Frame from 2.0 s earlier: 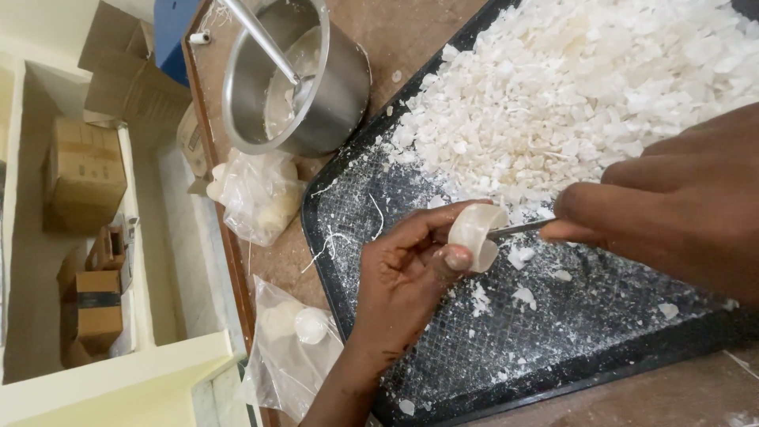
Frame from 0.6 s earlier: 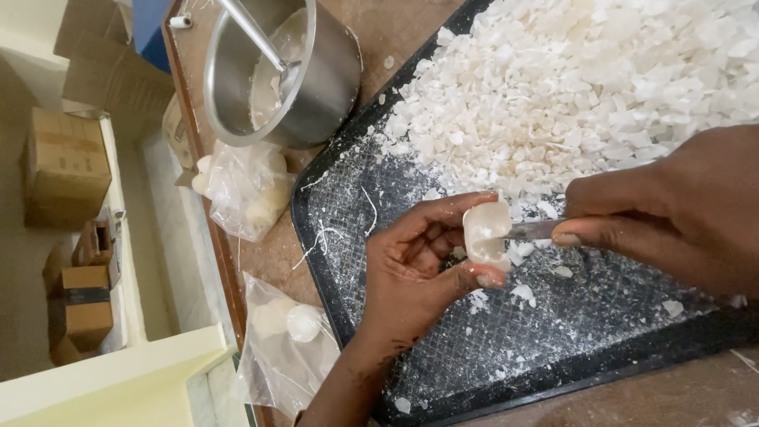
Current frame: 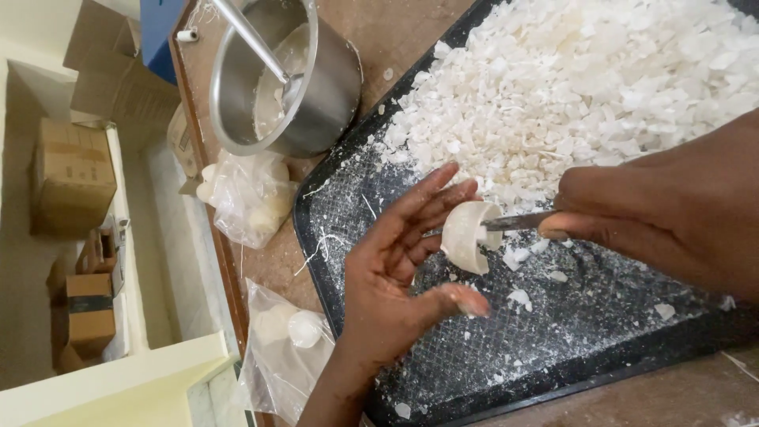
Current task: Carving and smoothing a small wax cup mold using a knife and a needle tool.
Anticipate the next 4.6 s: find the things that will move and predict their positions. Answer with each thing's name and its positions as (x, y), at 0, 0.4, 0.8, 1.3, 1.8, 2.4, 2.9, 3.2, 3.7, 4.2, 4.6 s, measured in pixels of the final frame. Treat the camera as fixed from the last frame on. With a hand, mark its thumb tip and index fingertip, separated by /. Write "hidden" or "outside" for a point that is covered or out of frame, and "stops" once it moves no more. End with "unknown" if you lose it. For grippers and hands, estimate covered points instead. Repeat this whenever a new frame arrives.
small translucent wax cup: (470, 236) (473, 247) (465, 237) (458, 218) (464, 221) (450, 232) (465, 211) (494, 223) (500, 251) (478, 230) (497, 232)
small metal knife: (522, 222) (515, 251) (513, 256) (529, 199) (529, 200) (534, 199) (534, 204) (539, 212) (573, 249) (541, 216) (554, 225)
left hand: (495, 300)/(455, 182) (483, 282)/(461, 217) (479, 268)/(436, 211) (450, 245)/(448, 198) (468, 251)/(443, 212) (481, 261)/(443, 205) (448, 226)/(462, 177) (497, 253)/(485, 199) (511, 286)/(488, 249) (505, 273)/(454, 183) (502, 273)/(491, 206)
right hand: (565, 247)/(581, 241) (562, 260)/(597, 274) (556, 251)/(602, 273) (585, 222)/(585, 175) (592, 231)/(584, 196) (576, 211)/(606, 212) (587, 213)/(616, 220) (582, 230)/(614, 227) (616, 240)/(669, 249) (579, 232)/(611, 231) (584, 246)/(618, 241)

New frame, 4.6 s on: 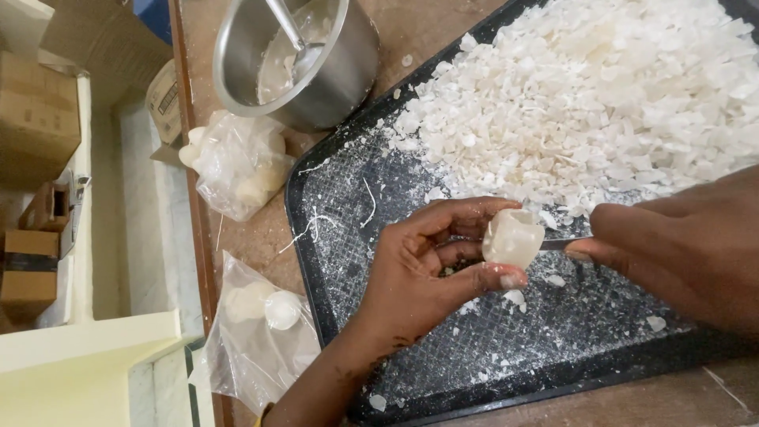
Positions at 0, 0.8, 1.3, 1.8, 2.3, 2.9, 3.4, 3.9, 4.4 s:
small translucent wax cup: (512, 238) (501, 236) (522, 256) (519, 258) (518, 246) (508, 240) (505, 241) (508, 241) (512, 255)
small metal knife: (557, 244) (549, 218) (554, 267) (542, 272) (550, 252) (545, 257) (545, 251) (550, 231) (551, 243)
left hand: (513, 278)/(509, 214) (494, 234)/(491, 188) (520, 299)/(512, 236) (527, 285)/(503, 241) (513, 270)/(521, 213) (514, 282)/(521, 200) (529, 288)/(509, 200) (504, 251)/(513, 235) (514, 270)/(529, 223)
right hand: (585, 268)/(615, 268) (596, 254)/(623, 246) (599, 271)/(640, 294) (585, 267)/(651, 305) (596, 269)/(629, 272) (586, 271)/(622, 291) (586, 261)/(645, 288) (594, 264)/(624, 251) (590, 263)/(636, 264)

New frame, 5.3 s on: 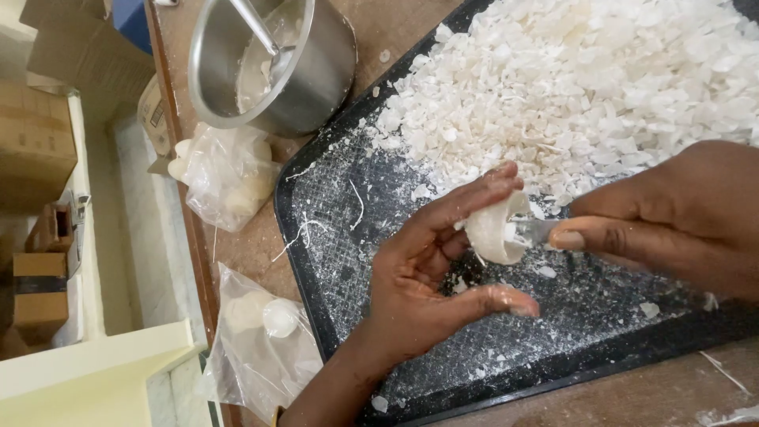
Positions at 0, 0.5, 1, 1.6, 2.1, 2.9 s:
small translucent wax cup: (497, 228) (497, 228) (501, 255) (504, 235) (502, 231) (501, 224)
small metal knife: (535, 231) (534, 236) (541, 270) (541, 224) (538, 218) (534, 216)
left hand: (523, 298)/(496, 202) (503, 265)/(492, 202) (498, 287)/(480, 227) (498, 254)/(512, 208) (506, 265)/(509, 195) (513, 260)/(507, 187)
right hand: (581, 244)/(618, 260) (577, 258)/(612, 252) (567, 266)/(645, 302) (575, 244)/(615, 239) (573, 238)/(607, 241) (573, 247)/(586, 223)

